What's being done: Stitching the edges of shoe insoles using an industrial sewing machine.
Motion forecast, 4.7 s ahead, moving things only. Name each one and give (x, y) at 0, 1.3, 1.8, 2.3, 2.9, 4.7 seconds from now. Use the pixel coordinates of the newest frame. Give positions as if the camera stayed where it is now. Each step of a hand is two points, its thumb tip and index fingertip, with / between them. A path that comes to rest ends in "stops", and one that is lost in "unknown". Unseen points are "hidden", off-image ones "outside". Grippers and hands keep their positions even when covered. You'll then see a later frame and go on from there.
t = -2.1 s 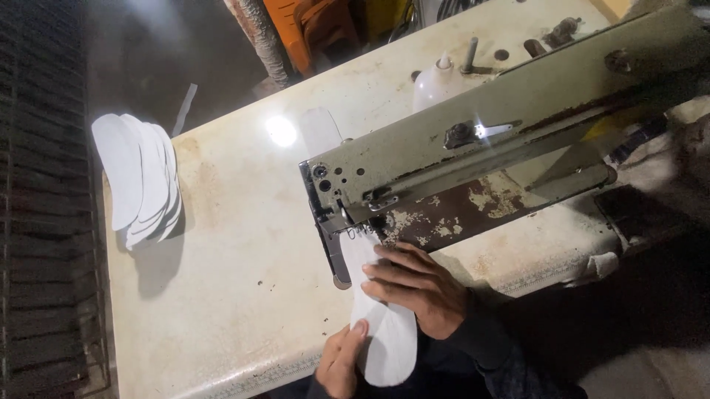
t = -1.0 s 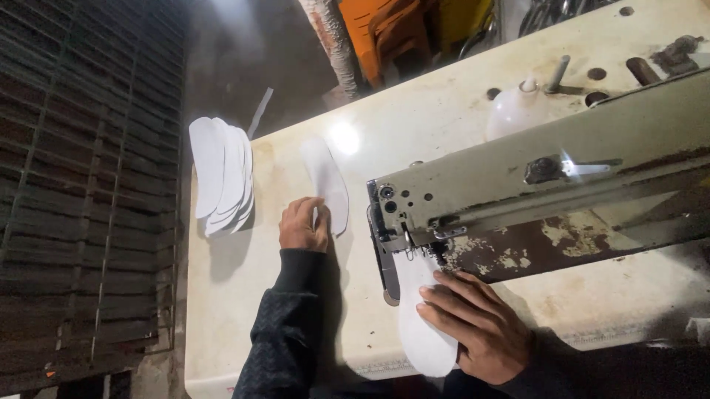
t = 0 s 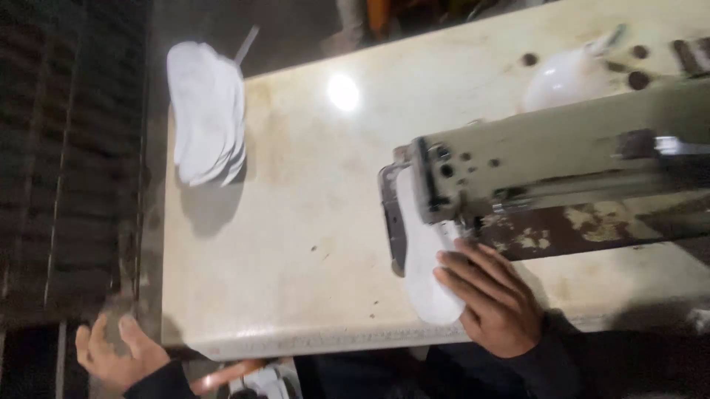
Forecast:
white insole: (426, 244) (413, 211) (413, 194) (414, 183) (412, 160) (403, 113)
white insole: hidden hidden hidden (225, 331) (430, 337) (437, 279)
right hand: (470, 293)/(439, 272) (444, 282)/(438, 257) (441, 282)/(440, 256) (436, 289)/(441, 257) (455, 294)/(431, 280) (465, 289)/(446, 268)

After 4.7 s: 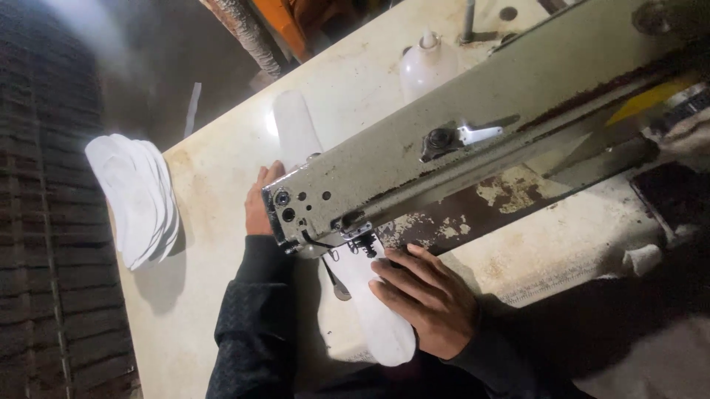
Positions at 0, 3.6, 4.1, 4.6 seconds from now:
white insole: (300, 144) (139, 197) stops
white insole: (369, 297) (335, 197) (322, 156) (322, 156)
right hand: (400, 299)/(373, 284) (378, 296)/(364, 280) (379, 294)/(368, 279) (384, 292)/(375, 279)

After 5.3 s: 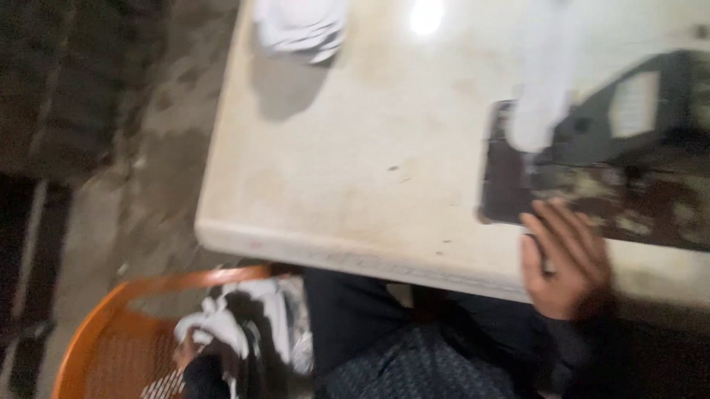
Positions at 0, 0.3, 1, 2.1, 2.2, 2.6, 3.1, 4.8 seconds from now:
white insole: (541, 72) (541, 72) (541, 72) (541, 72) (541, 72) (541, 72) (517, 44) outside
white insole: (211, 338) hidden hidden (583, 277) (580, 274) (601, 261) (607, 249) (543, 184)
left hand: (214, 318)/(208, 306) (252, 301)/(250, 285) unknown
right hand: (530, 234)/(527, 217) (528, 236)/(525, 216) (473, 263)/(486, 243) (547, 238)/(552, 217) (544, 236)/(552, 216) (541, 241)/(542, 219) (537, 245)/(543, 220) (556, 250)/(534, 225)

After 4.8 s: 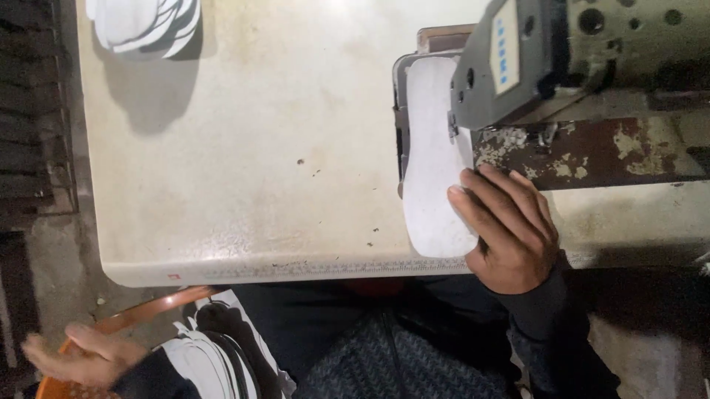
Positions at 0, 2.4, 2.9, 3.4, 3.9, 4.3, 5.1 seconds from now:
white insole: (435, 157) (452, 97) (457, 67) outside outside outside outside
white insole: hidden hidden hidden (308, 269) (440, 255) (447, 241) (441, 220)
right hand: (487, 213)/(455, 194) (461, 202)/(459, 173) (457, 205)/(457, 177) (450, 212)/(474, 172) (463, 212)/(468, 189) (484, 206)/(469, 183) (449, 231)/(463, 180)

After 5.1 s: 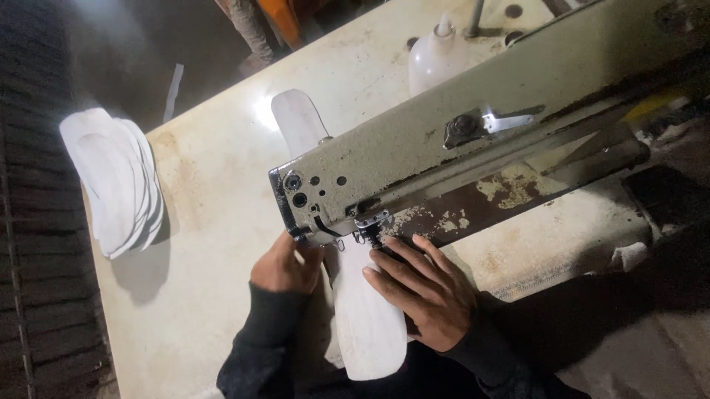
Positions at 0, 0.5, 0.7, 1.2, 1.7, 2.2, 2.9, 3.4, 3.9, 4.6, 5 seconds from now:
white insole: (303, 139) (241, 152) (114, 163) (105, 183) stops
white insole: (367, 305) (355, 281) (352, 275) (346, 256) (335, 240) (336, 237) (323, 201) (303, 203) (287, 218) (272, 268) (341, 334)
left hand: (313, 248)/(309, 238) (197, 195)/(199, 187) (78, 214)/(76, 201) (248, 316)/(226, 296) (346, 315)/(335, 287) (317, 266)/(315, 245) (312, 235)/(321, 198) (311, 227)/(301, 200) (304, 239)/(282, 215) (291, 278)/(259, 259) (320, 341)/(309, 322)
right hand: (385, 310)/(367, 269) (410, 286)/(365, 271) (397, 288)/(362, 276) (391, 287)/(363, 271) (382, 290)/(364, 267) (378, 293)/(366, 266) (376, 290)/(367, 266) (378, 290)/(369, 265) (378, 291)/(369, 266) (370, 304)/(367, 273) (356, 375)/(328, 352)

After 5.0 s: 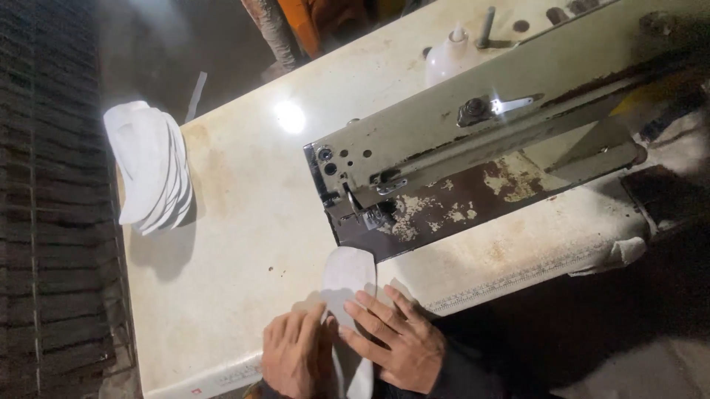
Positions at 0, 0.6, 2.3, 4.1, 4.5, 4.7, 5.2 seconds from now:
white insole: (352, 316) (385, 308) (358, 251) (331, 183) stops
white insole: hidden hidden hidden hidden (379, 345) (392, 325) (390, 293)
left hand: (331, 322)/(322, 304) (361, 278)/(364, 255) unknown
right hand: (364, 354)/(340, 329) (393, 321)/(374, 304) (423, 290)/(395, 279) (396, 286)/(388, 265) (389, 316)/(370, 310) (400, 299)/(385, 288) (400, 264)/(386, 253)

